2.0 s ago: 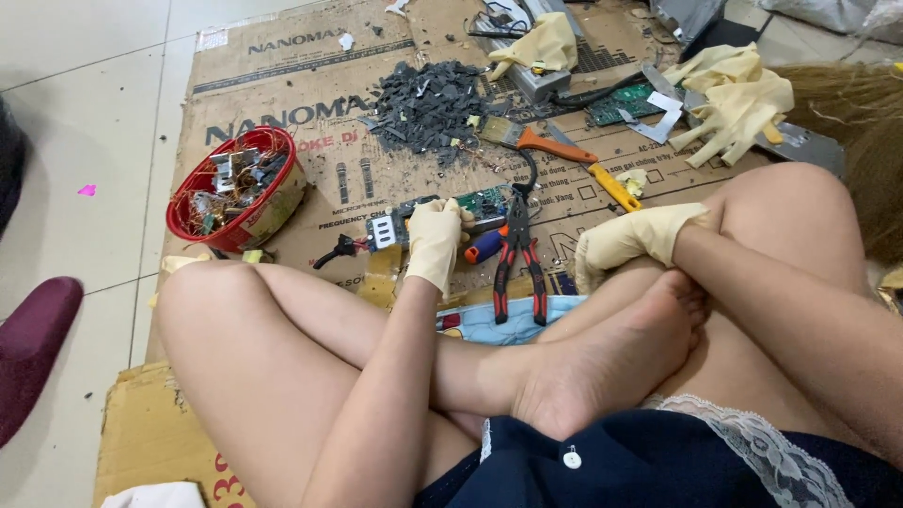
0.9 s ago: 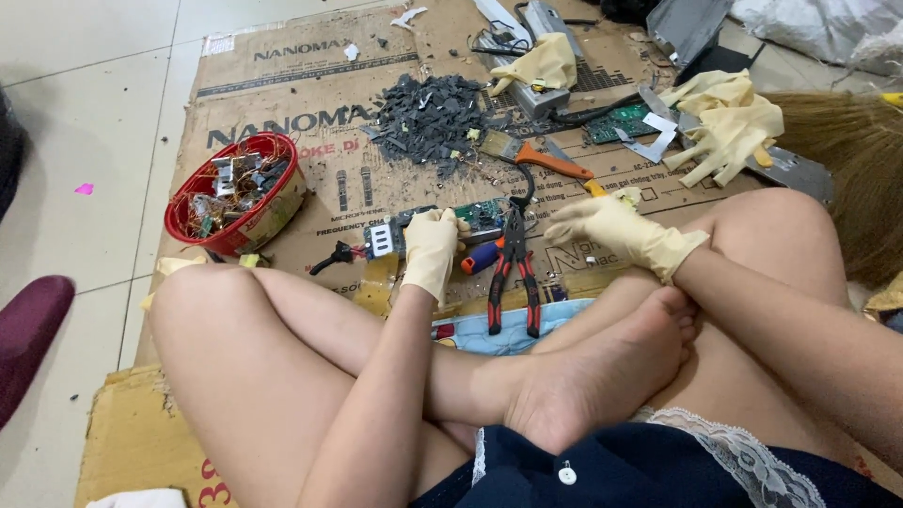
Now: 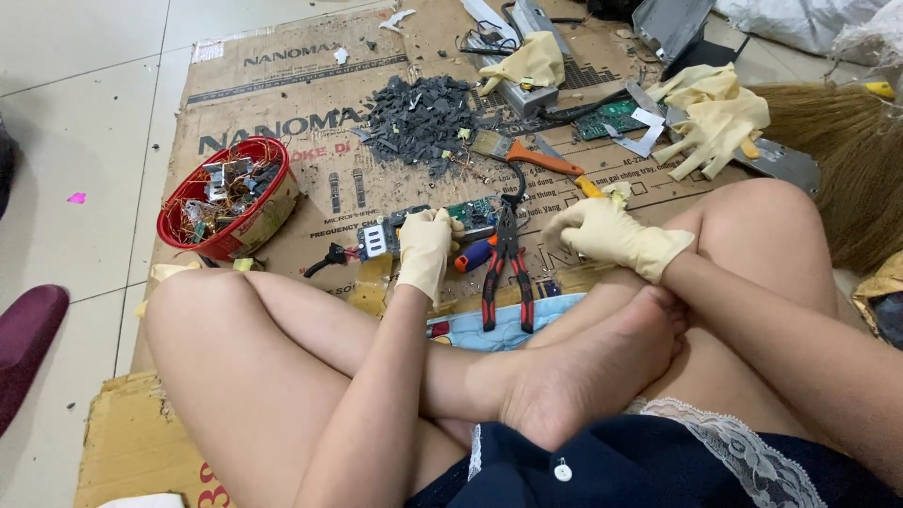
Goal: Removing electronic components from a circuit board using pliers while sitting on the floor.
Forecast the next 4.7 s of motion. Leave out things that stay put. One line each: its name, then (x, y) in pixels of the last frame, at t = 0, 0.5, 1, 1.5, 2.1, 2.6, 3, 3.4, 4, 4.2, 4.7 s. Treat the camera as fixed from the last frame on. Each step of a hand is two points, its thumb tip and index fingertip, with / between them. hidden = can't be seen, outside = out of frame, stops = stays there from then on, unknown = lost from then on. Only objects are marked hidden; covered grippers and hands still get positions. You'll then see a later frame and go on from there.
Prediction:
small coil with loose copper wire: (451, 219) (467, 220) (502, 211) (513, 226) (457, 221) (548, 175) (508, 213) (504, 201) (464, 214) (469, 207) (520, 207)
left hand: (443, 212)/(458, 224) (450, 210)/(470, 221) (491, 228)/(502, 246) (495, 230)/(502, 245) (450, 223)/(453, 225) (492, 237)/(485, 199) (494, 225)/(499, 226) (476, 215)/(474, 209) (426, 228)/(431, 206) (423, 205)/(428, 197) (427, 198)/(439, 208)
right hand: (568, 236)/(545, 239) (538, 208)/(527, 210) (524, 178)/(516, 177) (551, 188)/(553, 182) (649, 136)/(643, 132) (575, 131)/(557, 134) (569, 137)/(552, 140) (561, 163)/(566, 152) (513, 206)/(519, 198) (523, 189)/(525, 190) (546, 193)/(548, 189)

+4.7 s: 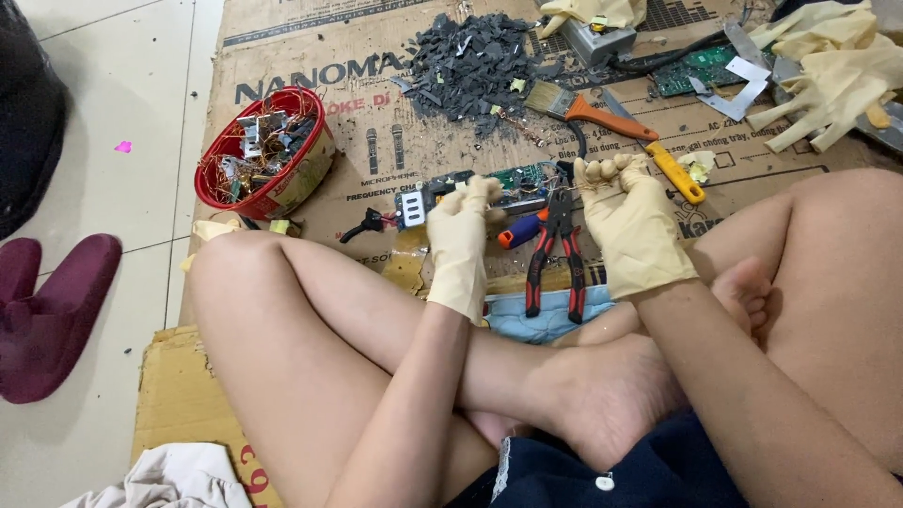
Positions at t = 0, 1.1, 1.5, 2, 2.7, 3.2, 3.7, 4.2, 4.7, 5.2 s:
small coil with loose copper wire: (587, 181) (587, 159) (587, 156) (546, 168) (529, 197) (504, 185) (500, 196) (518, 193) (537, 183) (545, 172)
left hand: (479, 170)/(492, 180) (477, 182)/(484, 192) (463, 179)/(481, 192) (510, 157)/(528, 165) (524, 189)/(528, 184) (466, 195)/(484, 193) (506, 213)/(518, 228) (508, 175)/(506, 204) (548, 182)/(540, 192) (550, 182)/(549, 176)
right hand: (619, 161)/(623, 157) (609, 141)/(595, 131) (599, 147)/(593, 132) (595, 141)/(570, 150) (532, 219)/(522, 226) (540, 187)/(526, 169) (522, 211)/(498, 191) (525, 199)/(509, 192) (540, 188)/(530, 176) (546, 182)/(535, 178)

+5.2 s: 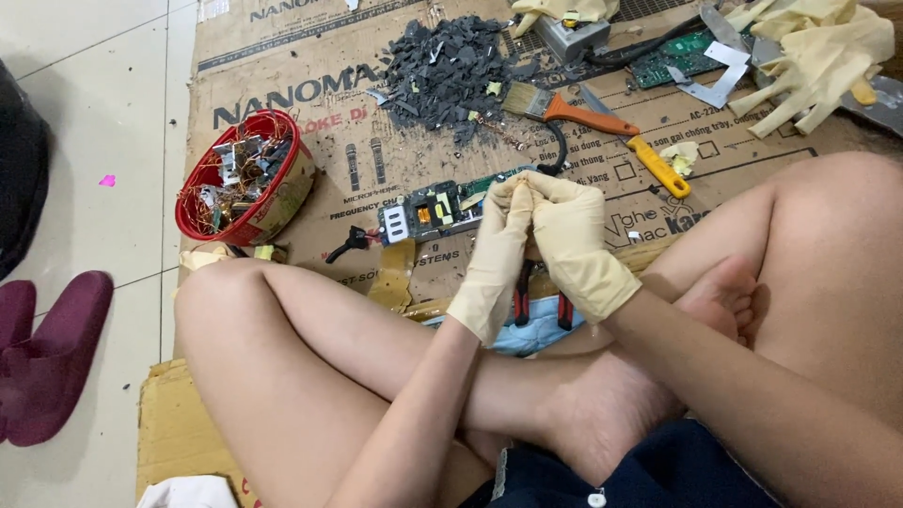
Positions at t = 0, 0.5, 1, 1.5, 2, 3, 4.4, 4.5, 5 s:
red and black pliers: (533, 278) (533, 278) (533, 278) (533, 278) (533, 278) (533, 278) (533, 278) (533, 278) (521, 255)
small coil with loose copper wire: (523, 181) (530, 198) (494, 198) (505, 219) (507, 220) (531, 220) hidden hidden hidden
left hand: (527, 192)/(527, 185) (507, 194)/(519, 210) (488, 197)/(516, 235) (516, 234)/(508, 251) (516, 237)/(514, 257) (548, 245)/(532, 237) (462, 226)/(417, 173) (491, 240)/(458, 174) (473, 237)/(447, 193)
right hand: (526, 190)/(515, 186) (528, 199)/(515, 195) (501, 211)/(494, 192) (475, 220)/(481, 226) (497, 197)/(490, 208) (533, 170)/(518, 194) (599, 184)/(598, 185) (567, 204)/(593, 223) (518, 254)/(564, 243)

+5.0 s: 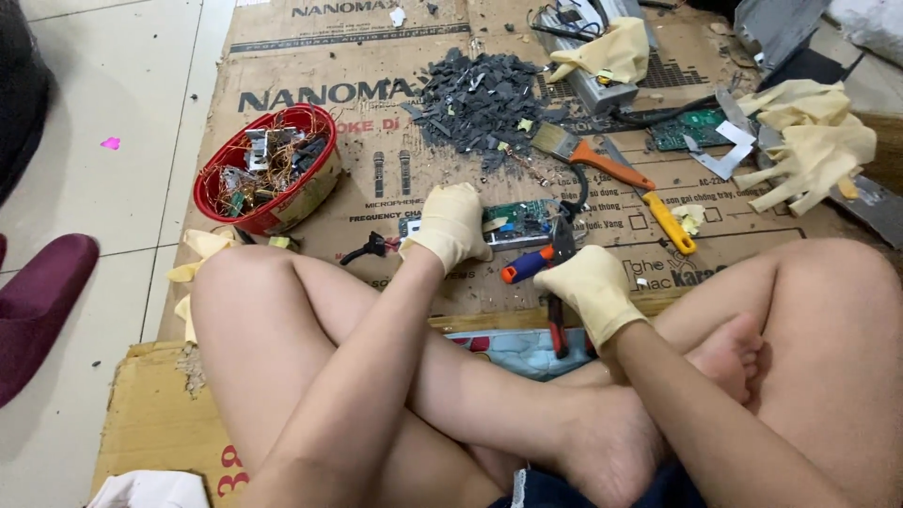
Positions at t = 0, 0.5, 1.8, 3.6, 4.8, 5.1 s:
long power supply circuit board: (477, 226) (423, 168) (366, 222) stops
red and black pliers: (562, 275) (705, 205) (748, 201) stops
yellow-handled knife: (650, 199) (650, 199) (673, 178) (676, 188) stops
small copper-wound component: (532, 171) (532, 171) (532, 171) (533, 225) (573, 197) (584, 196)
left hand: (486, 253)/(467, 207) (440, 203)/(406, 164) (413, 218)/(380, 205) (525, 188)/(542, 206) (475, 189)/(492, 208) (453, 179)/(479, 182)
right hand: (532, 277)/(573, 272) (695, 193)/(718, 197) (671, 186)/(675, 196) (556, 222)/(551, 220) (593, 177)/(582, 173) (632, 168)/(605, 177)

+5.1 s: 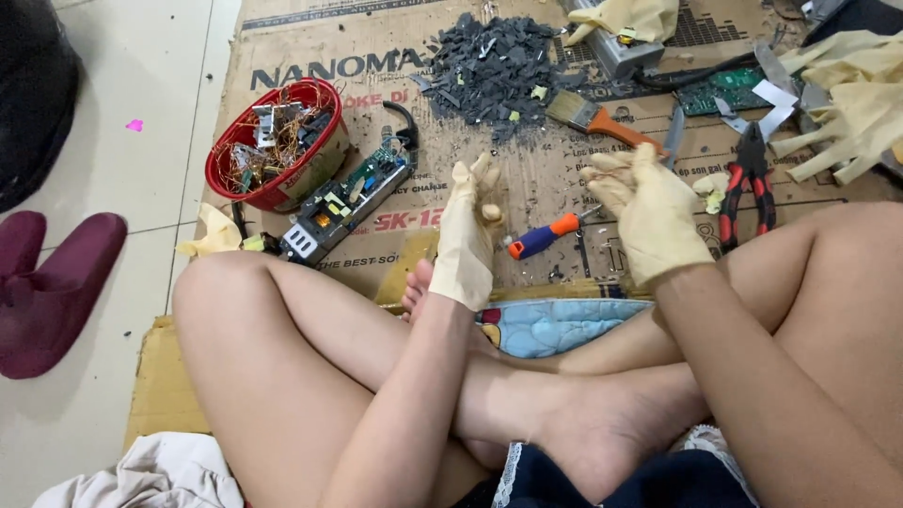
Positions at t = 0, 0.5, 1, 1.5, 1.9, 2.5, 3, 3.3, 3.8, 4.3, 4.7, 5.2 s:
small copper-wound component: (600, 172) (613, 173) (660, 152) (597, 171) (545, 198) (555, 205) (552, 197) (674, 169) (566, 194) (601, 184) (573, 150) (559, 202)
left hand: (455, 159)/(485, 160) (541, 195)/(539, 201) (521, 212)/(487, 159) (562, 199)/(540, 178) (562, 208)/(540, 208) (538, 200)/(525, 218) (509, 194)/(502, 212) (452, 163)/(454, 162) (554, 204)/(550, 191) (566, 218)/(575, 208) (562, 174)/(560, 136) (554, 209)/(559, 199)
right hand: (652, 140)/(622, 150) (664, 153)/(631, 155) (717, 139)/(685, 142) (575, 169)/(573, 178) (552, 185)/(563, 196) (579, 176)/(576, 208) (625, 184)/(623, 207) (696, 166)/(688, 166) (571, 183)/(569, 189) (594, 156)/(578, 169) (591, 164)/(584, 156) (588, 205)/(572, 204)

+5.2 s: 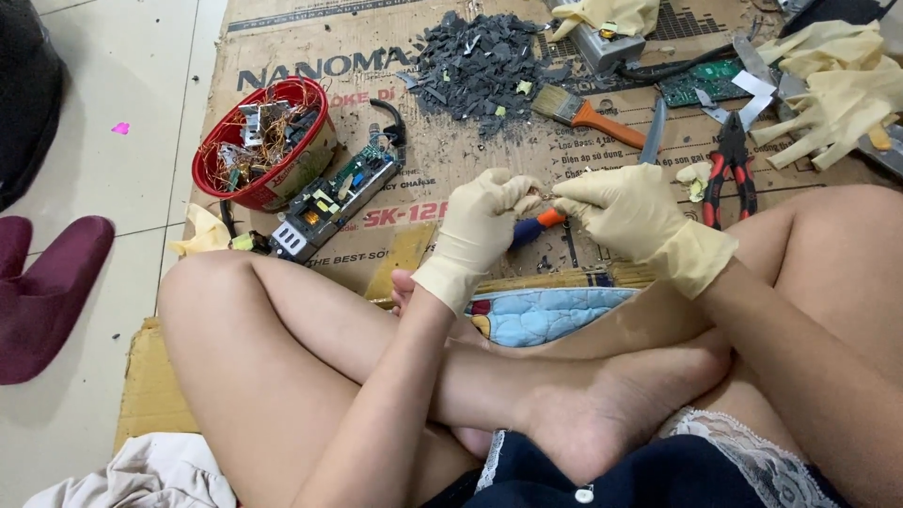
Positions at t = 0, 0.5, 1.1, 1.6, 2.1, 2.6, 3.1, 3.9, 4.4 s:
small copper-wound component: (540, 193) (524, 206) (525, 206) (521, 208) (527, 208) (514, 208) (518, 224) (527, 221) (525, 228)
left hand: (536, 200)/(540, 190) (526, 218)/(522, 205) (526, 216)/(517, 202) (517, 212)/(508, 204) (521, 213)/(515, 203) (517, 215)/(515, 201) (528, 218)/(526, 232) (528, 224)/(527, 218) (527, 239)/(529, 232)
right hand: (568, 194)/(552, 194) (556, 216)/(561, 214) (565, 215)/(555, 217) (558, 214)/(546, 220) (564, 211)/(549, 218) (524, 219)/(519, 202) (529, 230)/(531, 234) (536, 228)/(541, 226) (551, 239)/(548, 232)

